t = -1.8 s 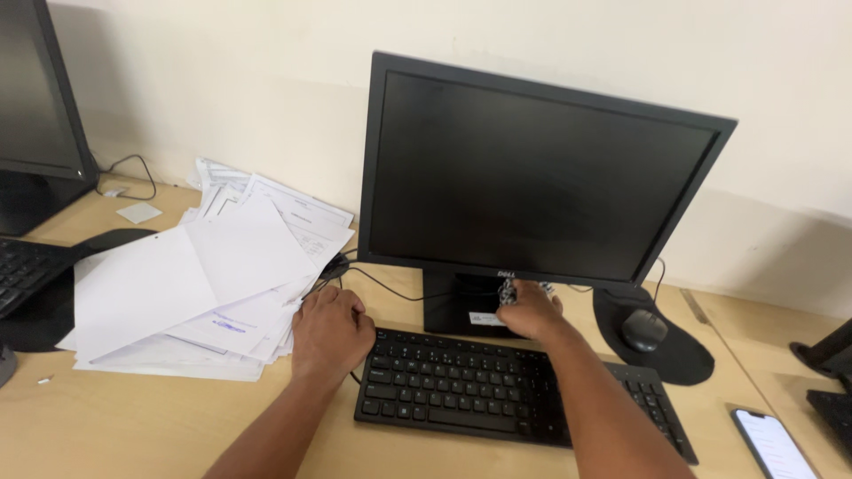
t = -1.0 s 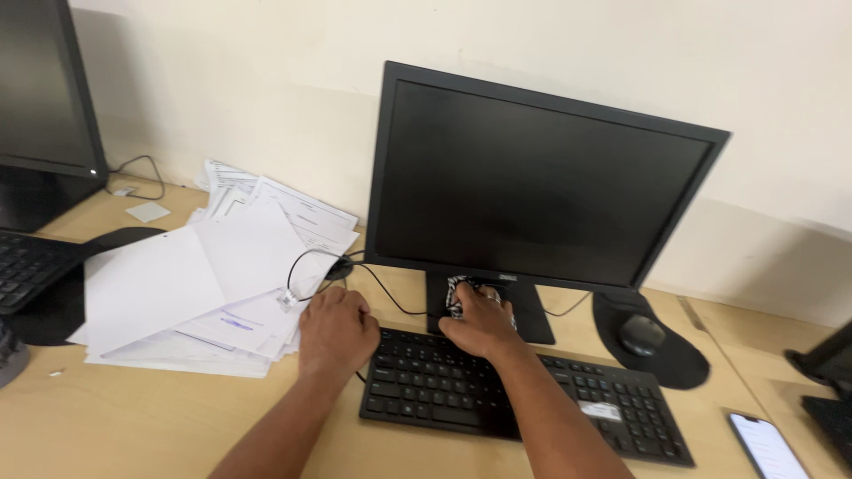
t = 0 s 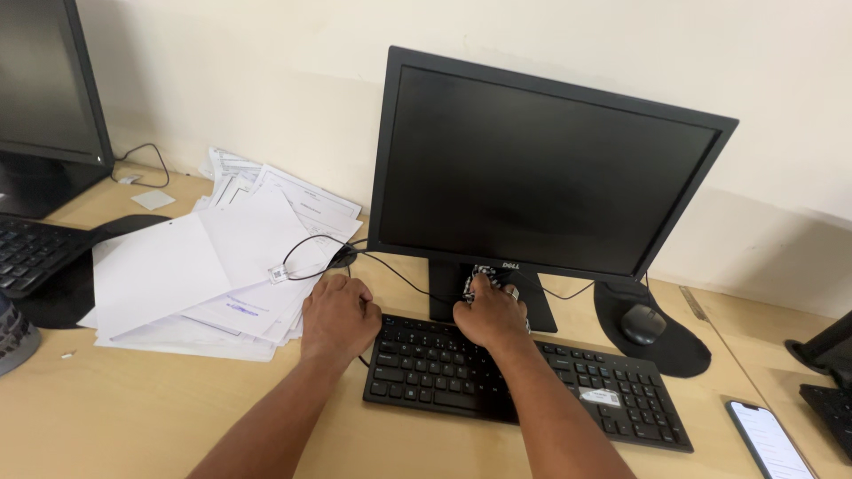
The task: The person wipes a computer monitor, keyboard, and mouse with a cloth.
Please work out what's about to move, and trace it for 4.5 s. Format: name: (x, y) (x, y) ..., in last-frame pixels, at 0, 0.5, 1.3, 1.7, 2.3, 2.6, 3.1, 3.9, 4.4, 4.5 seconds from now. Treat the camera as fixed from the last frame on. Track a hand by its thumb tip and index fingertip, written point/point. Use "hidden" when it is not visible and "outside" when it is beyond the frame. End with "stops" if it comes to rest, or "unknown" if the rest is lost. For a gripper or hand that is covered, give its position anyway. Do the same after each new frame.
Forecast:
black and white checkered cloth: (489, 283) (502, 285) (517, 293) (518, 291) (512, 289) (524, 294) (645, 285) (653, 309) (611, 293) (613, 293)
right hand: (465, 308)/(476, 291) (468, 308)/(495, 282) (512, 295)/(526, 277) (520, 308)/(529, 280) (514, 312)/(521, 275) (533, 320)/(535, 273) (666, 303)/(679, 300) (682, 326)/(679, 306) (619, 296)/(626, 301) (626, 296)/(631, 299)

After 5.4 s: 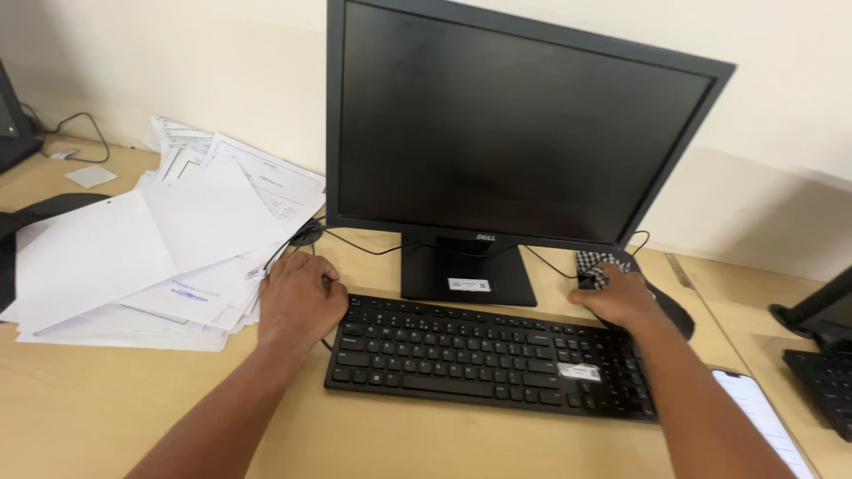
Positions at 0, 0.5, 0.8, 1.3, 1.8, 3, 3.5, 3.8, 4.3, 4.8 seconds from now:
black and white checkered cloth: (599, 267) (632, 271) (627, 277) (579, 277) (592, 279) (575, 282) (616, 272) (637, 271) (557, 245) (617, 262)
black wired mouse: hidden hidden (615, 288) (568, 293) hidden hidden (598, 311) (606, 317) (590, 296) (576, 277)
left hand: (334, 287)/(330, 282) (364, 279)/(370, 273) (558, 309)/(560, 306) (560, 251)/(574, 274) (570, 253)/(577, 275) (554, 246)/(550, 256) (598, 269)/(594, 281) (635, 306)/(617, 306) (532, 247)/(549, 258) (564, 248)/(560, 250)
right hand: (571, 299)/(604, 266) (603, 293)/(638, 273) (609, 300)/(630, 281) (582, 286)/(567, 277) (596, 282)/(606, 263) (607, 264)/(556, 262) (617, 280)/(593, 271) (624, 288)/(604, 280) (557, 276)/(577, 244) (613, 278)/(580, 288)

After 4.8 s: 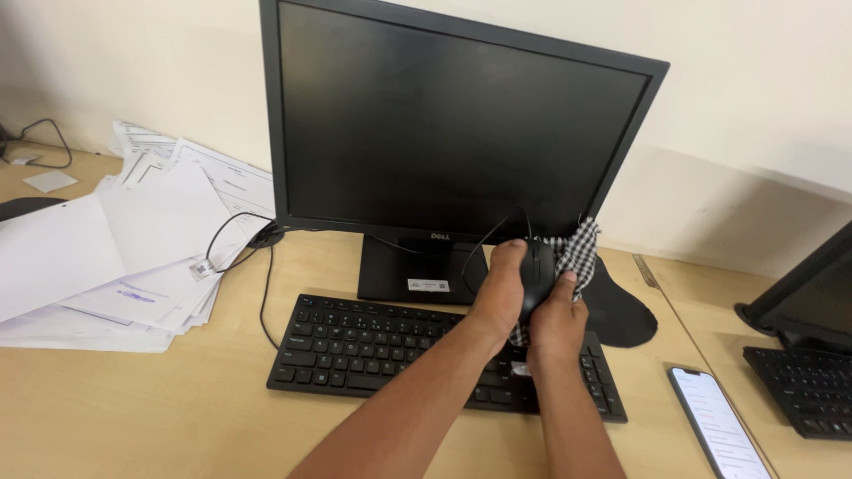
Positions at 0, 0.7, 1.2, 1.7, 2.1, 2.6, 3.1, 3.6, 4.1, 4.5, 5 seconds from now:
black and white checkered cloth: (575, 258) (577, 253) (592, 270) (565, 247) (587, 268) (629, 275) (619, 267) (590, 266) (538, 228) (565, 234) (411, 209)
black wired mouse: (537, 274) (557, 279) (563, 289) (545, 280) (547, 287) (573, 293) (598, 299) stops
left hand: (517, 244)/(519, 247) (587, 281)/(549, 264) (552, 267)/(548, 275) (575, 283)/(537, 265) (537, 250)/(549, 270) (473, 290)/(470, 292) (317, 286)/(321, 287) (285, 278)/(292, 284) (270, 219)/(270, 201) (281, 217)/(295, 209) (277, 218)/(299, 206)
right hand: (571, 274)/(541, 286) (602, 278)/(554, 268) (626, 278)/(578, 270) (590, 262)/(542, 265) (565, 263)/(553, 261) (582, 303)/(621, 302) (615, 258)/(635, 262) (602, 268)/(628, 268) (492, 246)/(498, 228) (525, 254)/(527, 238) (364, 245)/(362, 223)

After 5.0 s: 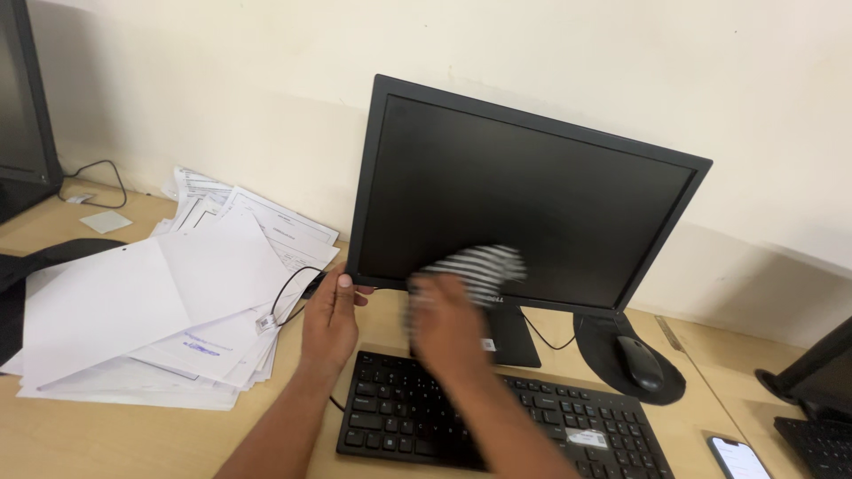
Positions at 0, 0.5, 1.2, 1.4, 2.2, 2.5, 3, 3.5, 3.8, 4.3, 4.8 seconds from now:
black and white checkered cloth: (474, 273) (568, 293) (391, 81) (381, 130) (669, 199) (674, 214) (683, 183) (612, 319) (610, 301) (597, 354) (585, 346)
right hand: (427, 304)/(425, 283) (524, 301)/(527, 295) (373, 125)/(362, 109) (397, 87)/(392, 75) (691, 178)/(682, 189) (661, 237)/(668, 233) (674, 195)/(694, 173) (613, 307)/(624, 311) (617, 300)/(613, 297) (616, 350)/(619, 340) (614, 308)/(605, 300)

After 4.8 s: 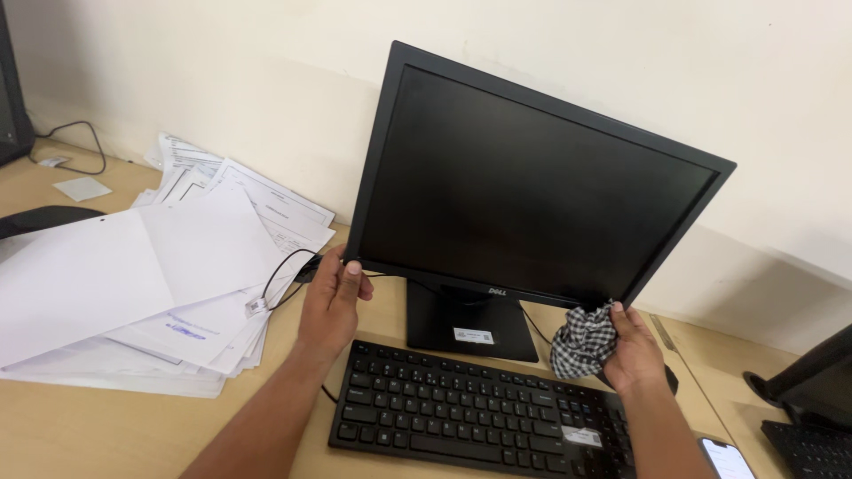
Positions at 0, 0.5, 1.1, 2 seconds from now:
black and white checkered cloth: (583, 341) (553, 337) (460, 334) (461, 301)
right hand: (616, 303)/(607, 295) (576, 295)/(580, 296) (461, 331)/(474, 320) (356, 288)/(391, 255)

